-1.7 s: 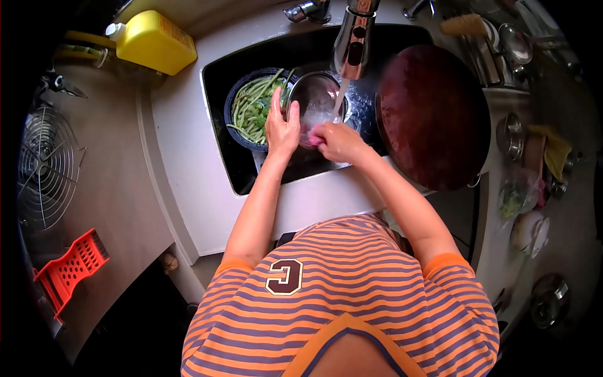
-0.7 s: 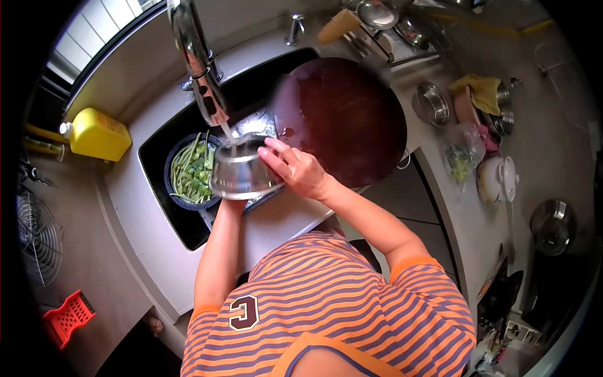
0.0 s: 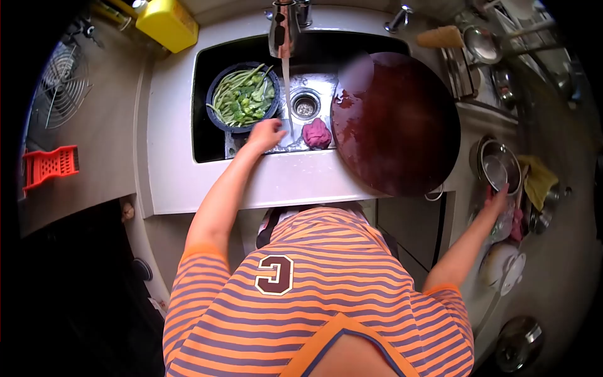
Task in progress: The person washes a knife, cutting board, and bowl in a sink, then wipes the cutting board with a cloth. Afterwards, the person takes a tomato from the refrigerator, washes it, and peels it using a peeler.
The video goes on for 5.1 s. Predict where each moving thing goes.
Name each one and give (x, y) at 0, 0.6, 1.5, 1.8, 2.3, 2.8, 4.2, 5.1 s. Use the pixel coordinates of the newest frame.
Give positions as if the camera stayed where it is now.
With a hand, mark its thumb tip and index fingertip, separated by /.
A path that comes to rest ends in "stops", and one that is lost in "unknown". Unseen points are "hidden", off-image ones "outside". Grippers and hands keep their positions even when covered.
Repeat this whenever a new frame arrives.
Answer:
stainless steel bowl: (499, 167) (477, 160) stops
pink dishcloth: (317, 134) (311, 132) (283, 92) (292, 108) (274, 110) (268, 96) (275, 109) (288, 98)
left hand: (286, 133)/(281, 125) (302, 124)/(305, 126) (262, 90)/(274, 97) (284, 91)/(284, 100) (268, 105)/(270, 110) (286, 112)/(289, 102) (262, 92)/(297, 92) (311, 120)/(309, 116)
right hand: (507, 181)/(500, 186) (498, 182)/(501, 185) (292, 73)/(288, 72) (292, 89)/(292, 91) (293, 103)/(291, 104) (268, 91)/(271, 94) (281, 91)/(282, 90) (286, 92)/(289, 100)

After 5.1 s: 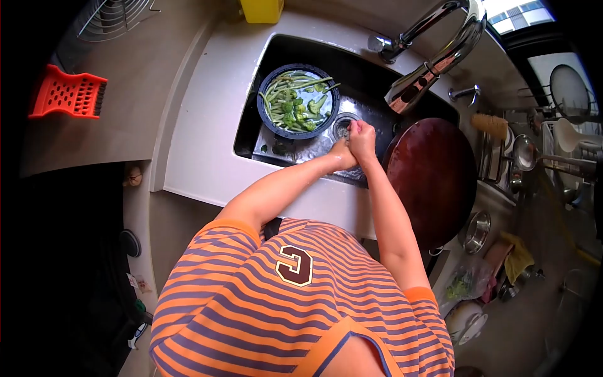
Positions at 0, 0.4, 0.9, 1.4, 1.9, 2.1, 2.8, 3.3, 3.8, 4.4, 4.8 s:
pink dishcloth: (353, 128) (354, 136) (348, 137) (348, 138) (359, 157) (268, 81) (204, 23) (189, 113) (261, 183) (374, 208) (196, 159)
left hand: (363, 155)/(360, 150) (359, 158)/(350, 155) (345, 149)/(342, 142) (337, 134)/(338, 140) (351, 137)/(372, 145) (262, 82)/(270, 64) (201, 47)/(209, 26) (202, 127)/(191, 113) (277, 183)/(251, 169) (380, 227)/(381, 216) (218, 170)/(201, 165)
right hand: (352, 120)/(350, 128) (356, 126)/(354, 134) (360, 137)/(358, 139) (371, 143)/(371, 149) (333, 174)/(330, 149) (372, 167)/(370, 147) (371, 172)/(365, 164) (379, 184)/(374, 176) (415, 224)/(411, 215) (426, 222)/(422, 213) (439, 209)/(448, 203)

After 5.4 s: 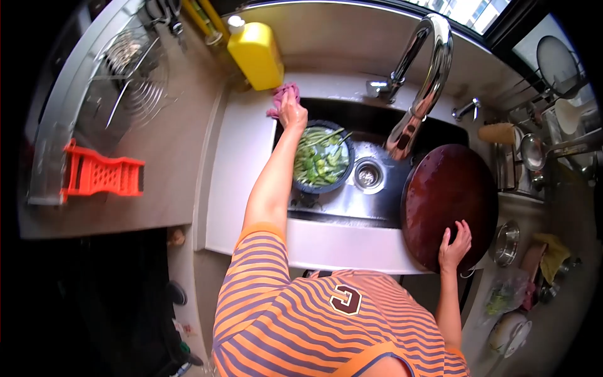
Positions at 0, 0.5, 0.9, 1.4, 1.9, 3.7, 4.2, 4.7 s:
pink dishcloth: (284, 99) (347, 88) (396, 107) (434, 132) (434, 154) (491, 240) (464, 208) (408, 204)
left hand: (294, 102)/(291, 89) (359, 89)/(354, 68) (408, 113)/(402, 101) (427, 136)/(432, 131) (432, 150)/(436, 143) (410, 176)/(408, 173) (391, 173)/(399, 181) (405, 178)/(410, 189)
right hand: (449, 230)/(458, 222) (449, 230)/(459, 221) (450, 230)/(462, 221) (474, 184)/(490, 187) (443, 142)/(439, 134) (484, 239)/(490, 236) (461, 223)/(462, 215) (398, 226)/(402, 214)

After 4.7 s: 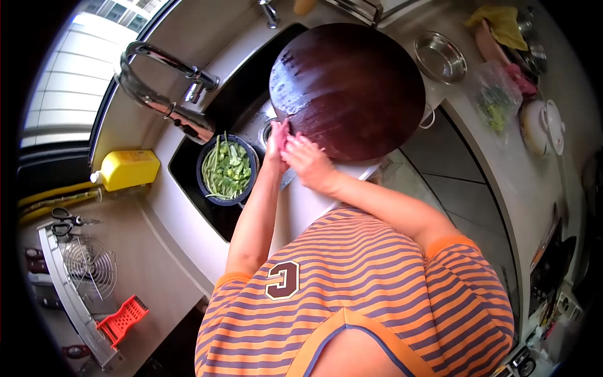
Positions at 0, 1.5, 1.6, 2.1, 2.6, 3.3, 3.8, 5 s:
pink dishcloth: (285, 138) (271, 153) (262, 149) (255, 150) (258, 138) (224, 129) (233, 139) hidden
left hand: (267, 122)/(291, 119) (257, 144)/(261, 140) (249, 148)/(254, 142) (236, 147)/(255, 139) (237, 145)/(246, 135) (210, 126)/(223, 123) (203, 115)/(211, 111) (278, 150)/(281, 148)
right hand: (299, 160)/(288, 150) (251, 137)/(255, 132) (251, 146)/(254, 135) (248, 163)/(248, 148) (242, 151)/(244, 142) (223, 148)/(222, 138) (226, 129)/(230, 142) (260, 149)/(261, 148)

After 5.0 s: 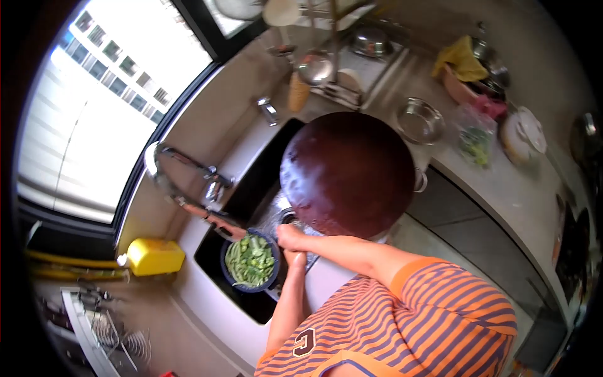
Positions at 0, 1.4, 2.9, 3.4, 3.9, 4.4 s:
pink dishcloth: hidden (265, 283) (440, 208) (528, 207) stops
clear plastic bag of greens: (474, 139) (474, 139) (474, 139) (472, 138) (516, 156) (532, 303)
left hand: (295, 238)/(297, 235) (295, 241)/(293, 233) (440, 211)/(454, 205) (497, 156)/(500, 149) (525, 123)/(523, 122) (556, 277)/(557, 278)
right hand: (280, 240)/(281, 239) (253, 290)/(263, 285) (463, 214)/(467, 199) (511, 183)/(516, 181) (545, 174)/(542, 177) (546, 311)/(545, 315)

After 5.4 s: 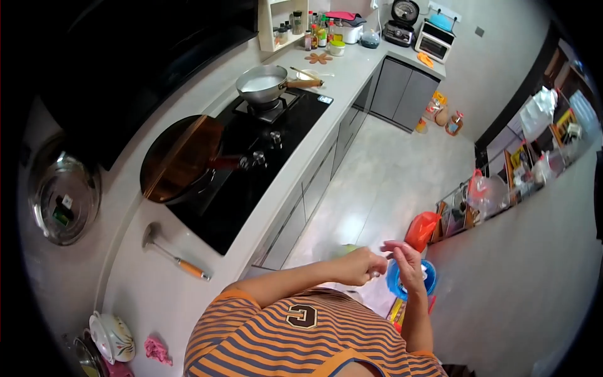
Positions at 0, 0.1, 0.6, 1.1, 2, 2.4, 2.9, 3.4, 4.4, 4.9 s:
clear plastic bag of greens: (351, 254) (351, 230) (425, 121) (438, 87) (479, 94) (492, 104) (512, 115) (529, 129) (551, 166) (557, 181)
left hand: (372, 274)/(381, 272) (380, 236)/(390, 233) (427, 106)/(429, 104) (433, 70)/(432, 75) (481, 90)/(480, 92) (495, 101)/(496, 102) (517, 112)/(518, 113) (532, 126)/(533, 127) (556, 162)/(557, 163) (561, 177)/(561, 177)
right hand: (393, 250)/(385, 246) (391, 225)/(383, 218) (447, 115)/(445, 109) (452, 81)/(452, 82) (485, 89)/(485, 91) (501, 102)/(501, 103) (517, 115)/(517, 115) (533, 128)/(532, 128) (556, 163)/(556, 163) (563, 176)/(564, 177)

